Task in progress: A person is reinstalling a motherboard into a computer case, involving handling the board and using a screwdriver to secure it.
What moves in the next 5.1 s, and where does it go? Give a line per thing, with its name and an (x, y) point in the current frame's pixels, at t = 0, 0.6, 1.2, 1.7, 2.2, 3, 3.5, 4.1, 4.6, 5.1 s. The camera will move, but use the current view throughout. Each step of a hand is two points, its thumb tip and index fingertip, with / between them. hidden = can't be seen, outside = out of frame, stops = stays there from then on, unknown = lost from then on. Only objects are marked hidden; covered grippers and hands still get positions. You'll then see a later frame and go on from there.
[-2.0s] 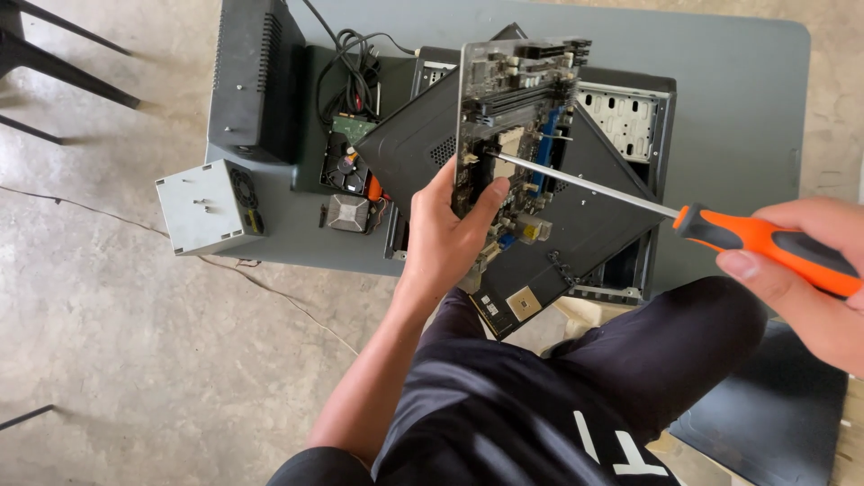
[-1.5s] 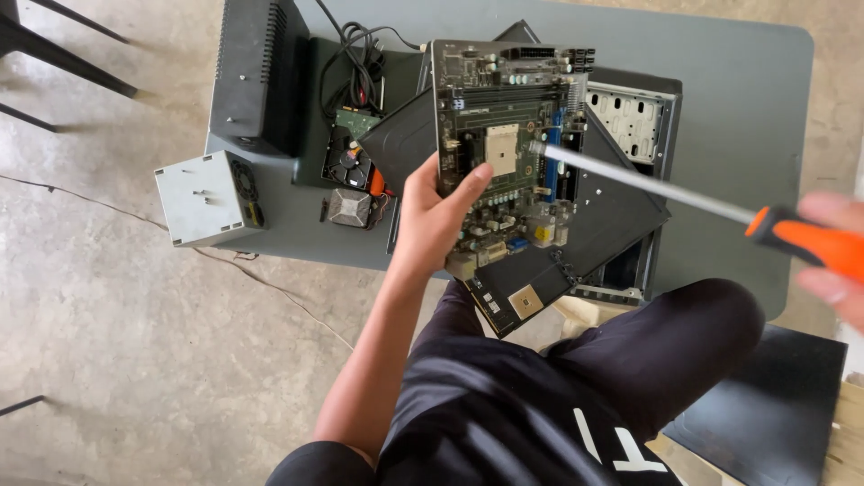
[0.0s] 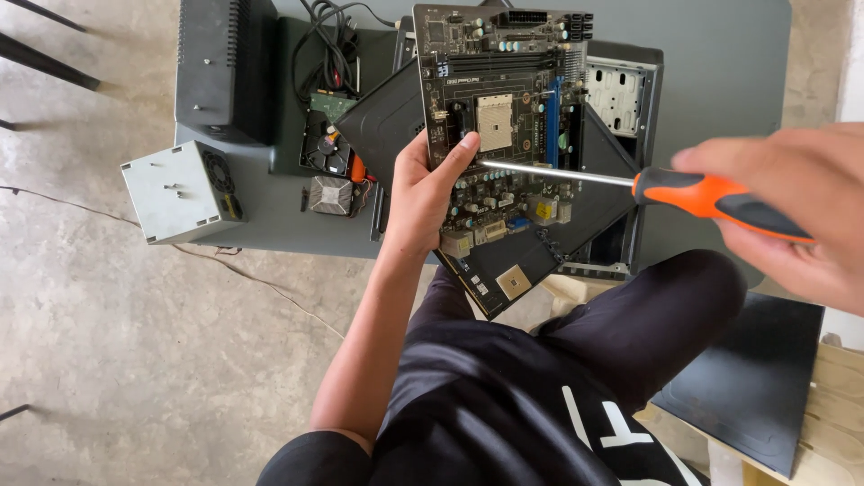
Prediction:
orange and black screwdriver: (651, 186) (678, 174) (681, 186) (679, 168) (675, 184) (675, 192) (677, 172) (671, 188) stops
left hand: (470, 141)/(473, 148) (455, 134)/(477, 144) stops
right hand: (736, 216)/(688, 169) (725, 179)/(744, 171) (721, 232)/(727, 174) (724, 178)/(739, 175) (706, 207)/(728, 179) (711, 239)/(724, 159) (724, 202)/(729, 167) (700, 222)/(724, 159) (705, 211)/(710, 177) (696, 197)/(708, 172)

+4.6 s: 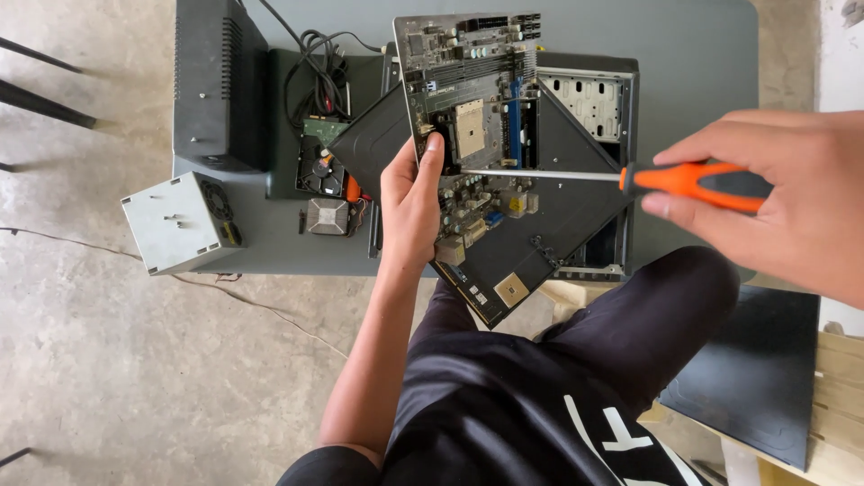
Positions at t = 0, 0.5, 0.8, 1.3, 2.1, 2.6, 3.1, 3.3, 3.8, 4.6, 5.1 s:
motherboard: (471, 131) (474, 131) (464, 132) (472, 135) (366, 161) (385, 160) (439, 155) (446, 155) (503, 183) (509, 169) (509, 166)
orange and black screwdriver: (630, 178) (633, 182) (618, 197) (627, 199) (557, 165) (557, 164) (584, 187) (584, 187) hidden hidden hidden
small black plastic cooler bracket: (543, 250) (543, 250) (543, 250) (543, 250) (543, 250) (543, 250) (578, 233) (638, 184) (531, 168) (532, 155) (530, 156)
left hand: (434, 144)/(450, 164) (435, 145)/(452, 165) (433, 145)/(451, 159) (436, 146)/(457, 157) (266, 194)/(291, 191) (319, 189)/(337, 182) (352, 194)/(373, 185) (379, 209)/(396, 190) (450, 253)/(470, 220) (468, 230)/(486, 211) (470, 228)/(483, 209)
right hand: (676, 208)/(677, 176) (666, 195)/(676, 171) (652, 206)/(633, 171) (652, 225)/(631, 202) (551, 190)/(555, 174) (555, 226)/(567, 215) (573, 237)/(580, 228) (638, 198)/(648, 184) (545, 177)/(550, 164) (545, 156)/(543, 151) (541, 159)/(544, 153)

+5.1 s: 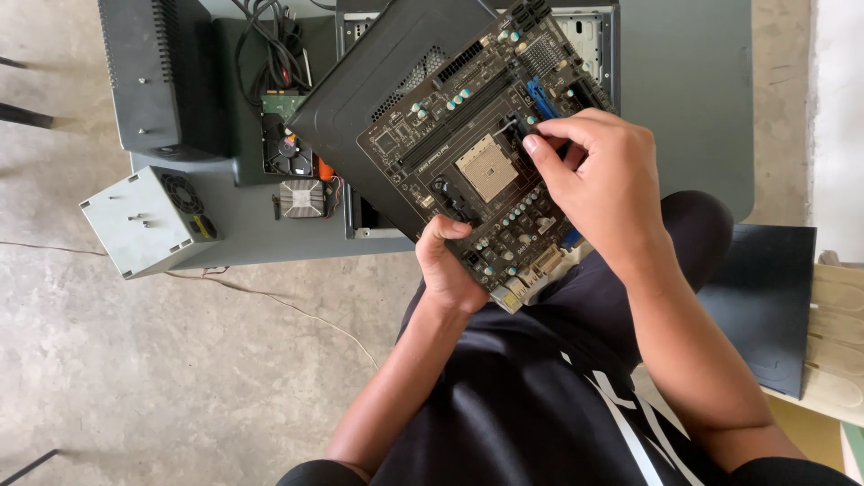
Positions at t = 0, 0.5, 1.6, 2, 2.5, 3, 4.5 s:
motherboard: (497, 153) (492, 149) (418, 146) (379, 116) (435, 116) (441, 124) (451, 125)
orange and black screwdriver: hidden hidden hidden (525, 152) (628, 116) (625, 120) (618, 126)
small black plastic cooler bracket: (520, 132) (511, 139) (453, 115) (453, 115) (453, 115) (453, 115) (460, 120)
left hand: (460, 230)/(472, 205) (455, 220)/(474, 189) (357, 154)/(364, 173) (313, 129)/(327, 154) (378, 117)/(381, 134) (417, 120)/(359, 133) (461, 146)/(453, 87)
right hand: (533, 139)/(536, 132) (516, 148)/(535, 142) (513, 137)/(511, 120) (550, 179)/(558, 155) (644, 151)/(640, 143) (644, 153)/(638, 146) (635, 160)/(634, 154)

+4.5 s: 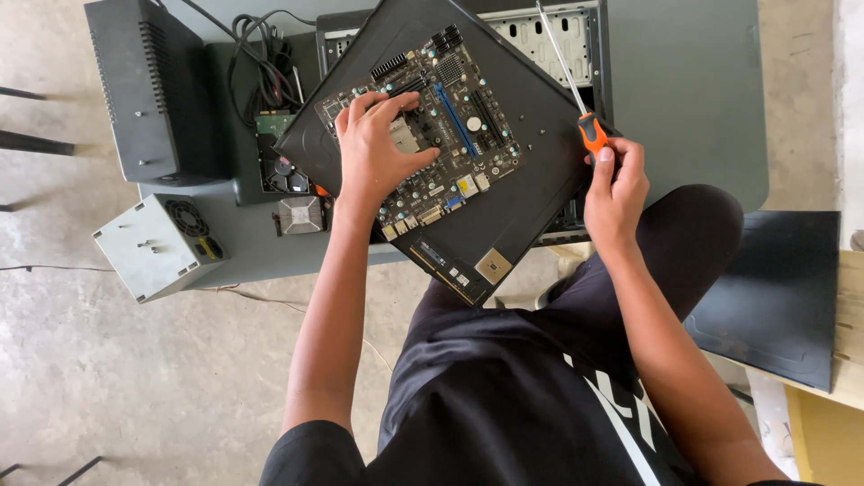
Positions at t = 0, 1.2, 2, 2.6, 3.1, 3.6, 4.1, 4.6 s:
orange and black screwdriver: (587, 120) (585, 122) (544, 71) (535, 81) (478, 75) (472, 80) (469, 85) (481, 94)
right hand: (603, 153)/(603, 147) (600, 152)/(603, 145) (583, 53)/(611, 31) (568, 63)/(596, 36) (489, 64)/(510, 30) (484, 68)/(504, 28) (482, 78)/(503, 44) (494, 92)/(523, 52)

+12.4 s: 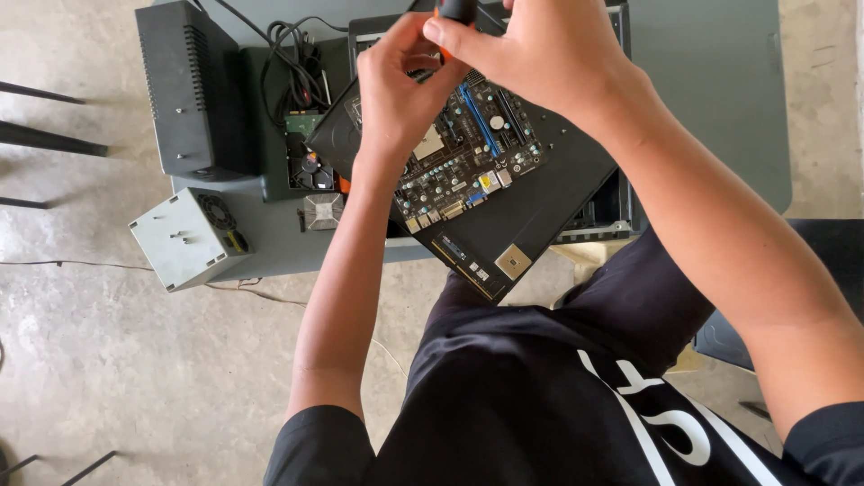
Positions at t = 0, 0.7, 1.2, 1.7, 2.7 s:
orange and black screwdriver: (451, 34) (458, 49) (452, 50) (449, 43) (487, 88)
left hand: (467, 58)/(458, 21) (469, 154)/(446, 55) (458, 156)/(440, 106) stops
right hand: (437, 30)/(462, 13) (471, 43)/(446, 2) (450, 42)/(457, 23) (436, 50)/(440, 8) (479, 79)/(487, 24)

